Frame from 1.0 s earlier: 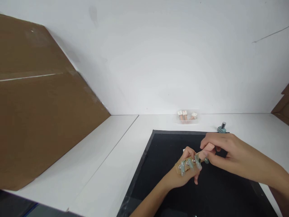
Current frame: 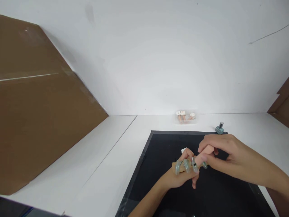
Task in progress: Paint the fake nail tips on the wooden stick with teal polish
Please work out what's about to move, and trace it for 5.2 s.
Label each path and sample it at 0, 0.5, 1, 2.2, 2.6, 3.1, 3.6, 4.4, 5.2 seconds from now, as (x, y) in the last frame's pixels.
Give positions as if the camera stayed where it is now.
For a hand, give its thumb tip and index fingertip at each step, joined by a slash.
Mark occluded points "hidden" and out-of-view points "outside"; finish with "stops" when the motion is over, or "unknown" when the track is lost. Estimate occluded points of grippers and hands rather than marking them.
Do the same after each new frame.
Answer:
wooden stick with teal fake nail tips: (191, 165) (193, 164) (193, 166) (191, 168) (191, 168) (192, 169) (192, 168) (191, 172) (190, 172)
pink nail polish brush cap: (204, 154) (204, 157) (204, 150) (209, 149) (209, 150) (208, 151) (206, 156) (205, 150) (207, 152)
left hand: (199, 171)/(190, 163) (200, 172)/(192, 163) (199, 175)/(191, 165) (197, 179)/(190, 167) (197, 179)/(190, 168) (198, 179)/(191, 167) (197, 178)/(191, 165) (197, 184)/(189, 171) (196, 182)/(187, 169)
right hand: (200, 155)/(206, 164) (198, 157)/(207, 167) (198, 151)/(206, 160) (204, 149)/(213, 160) (206, 149)/(210, 159) (205, 149)/(211, 160) (201, 156)/(206, 165) (202, 149)/(205, 158) (202, 149)/(209, 159)

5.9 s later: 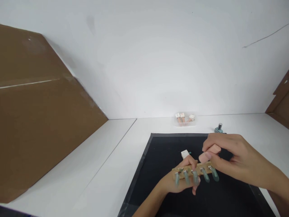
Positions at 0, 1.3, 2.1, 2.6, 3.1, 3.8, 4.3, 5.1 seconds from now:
pink nail polish brush cap: (210, 154) (209, 153) (209, 153) (209, 153) (209, 155) (208, 158) (207, 162) (209, 157)
left hand: (200, 182)/(192, 170) (202, 185)/(197, 172) (202, 185)/(198, 172) (202, 185)/(198, 172) (202, 184)/(197, 171) stops
right hand: (205, 152)/(212, 161) (204, 151)/(211, 161) (204, 150)/(212, 162) (204, 150)/(213, 161) (206, 154)/(211, 164) (206, 158)/(211, 168) (204, 162)/(212, 173) (203, 158)/(212, 168)

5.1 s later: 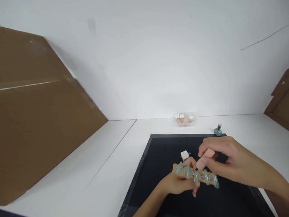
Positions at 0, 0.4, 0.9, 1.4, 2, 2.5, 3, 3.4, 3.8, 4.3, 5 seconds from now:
pink nail polish brush cap: (205, 159) (204, 158) (203, 165) (202, 156) (201, 160) (203, 164) (202, 162) (202, 160) (207, 165) (206, 161) (206, 159)
left hand: (201, 186)/(194, 173) (200, 185)/(194, 172) (199, 182)/(193, 172) (199, 183)/(193, 171) (200, 182)/(194, 170) (199, 182)/(193, 171) (198, 182)/(192, 171) (198, 182)/(192, 171) (198, 182)/(191, 170) (197, 185)/(190, 173) (195, 187)/(191, 174)
right hand: (200, 159)/(208, 168) (198, 158)/(203, 169) (197, 165)/(206, 176) (196, 161)/(203, 169) (196, 165)/(205, 174) (197, 165)/(207, 174) (197, 166)/(209, 174) (196, 163)/(209, 172) (202, 167)/(218, 178) (199, 163)/(217, 171) (199, 159)/(214, 168)

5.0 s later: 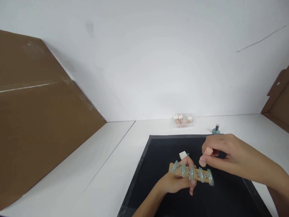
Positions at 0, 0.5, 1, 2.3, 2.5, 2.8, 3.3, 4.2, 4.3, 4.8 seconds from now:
wooden stick with teal fake nail tips: (191, 173) (195, 171) (196, 174) (196, 173) (196, 174) stops
pink nail polish brush cap: (206, 157) (198, 162) (199, 157) (198, 163) (199, 160) (199, 157) (198, 158) (198, 161) stops
left hand: (196, 183)/(192, 172) (201, 178)/(195, 183) (202, 182)/(197, 188) (202, 181)/(195, 187) (201, 183)/(195, 190) (200, 185)/(195, 190) (200, 187)/(195, 188) (201, 186)/(195, 192) stops
right hand: (199, 157)/(213, 165) (193, 165)/(195, 172) (194, 158)/(196, 166) (192, 165)/(194, 173) (193, 161)/(196, 169) (194, 158)/(201, 165) (193, 158)/(199, 166) (193, 162)/(193, 169) (193, 163)/(193, 170) (192, 164)/(193, 172)

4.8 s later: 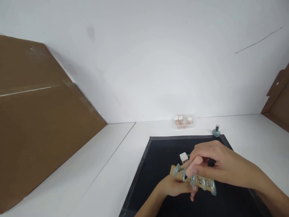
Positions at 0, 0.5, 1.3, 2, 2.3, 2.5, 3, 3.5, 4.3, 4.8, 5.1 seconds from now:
right hand: (188, 168)/(190, 176) (189, 168)/(189, 175) (189, 168)/(190, 175) (190, 169)/(192, 176) (189, 168)/(193, 175) (189, 167)/(192, 174) (190, 164)/(192, 171) (190, 165)/(193, 173) (191, 165)/(195, 172) (191, 163)/(196, 170) (191, 165)/(197, 173)

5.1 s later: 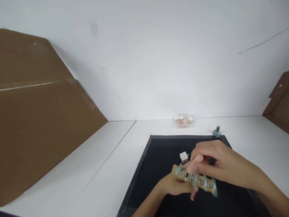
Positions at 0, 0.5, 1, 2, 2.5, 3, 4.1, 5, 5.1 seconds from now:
pink nail polish brush cap: (195, 163) (196, 157) (194, 161) stops
left hand: (199, 190)/(194, 192) (197, 192)/(194, 183) (198, 193)/(193, 187) (197, 194)/(193, 183) stops
right hand: (191, 164)/(197, 172) (191, 158)/(197, 166) (190, 160)/(196, 169) stops

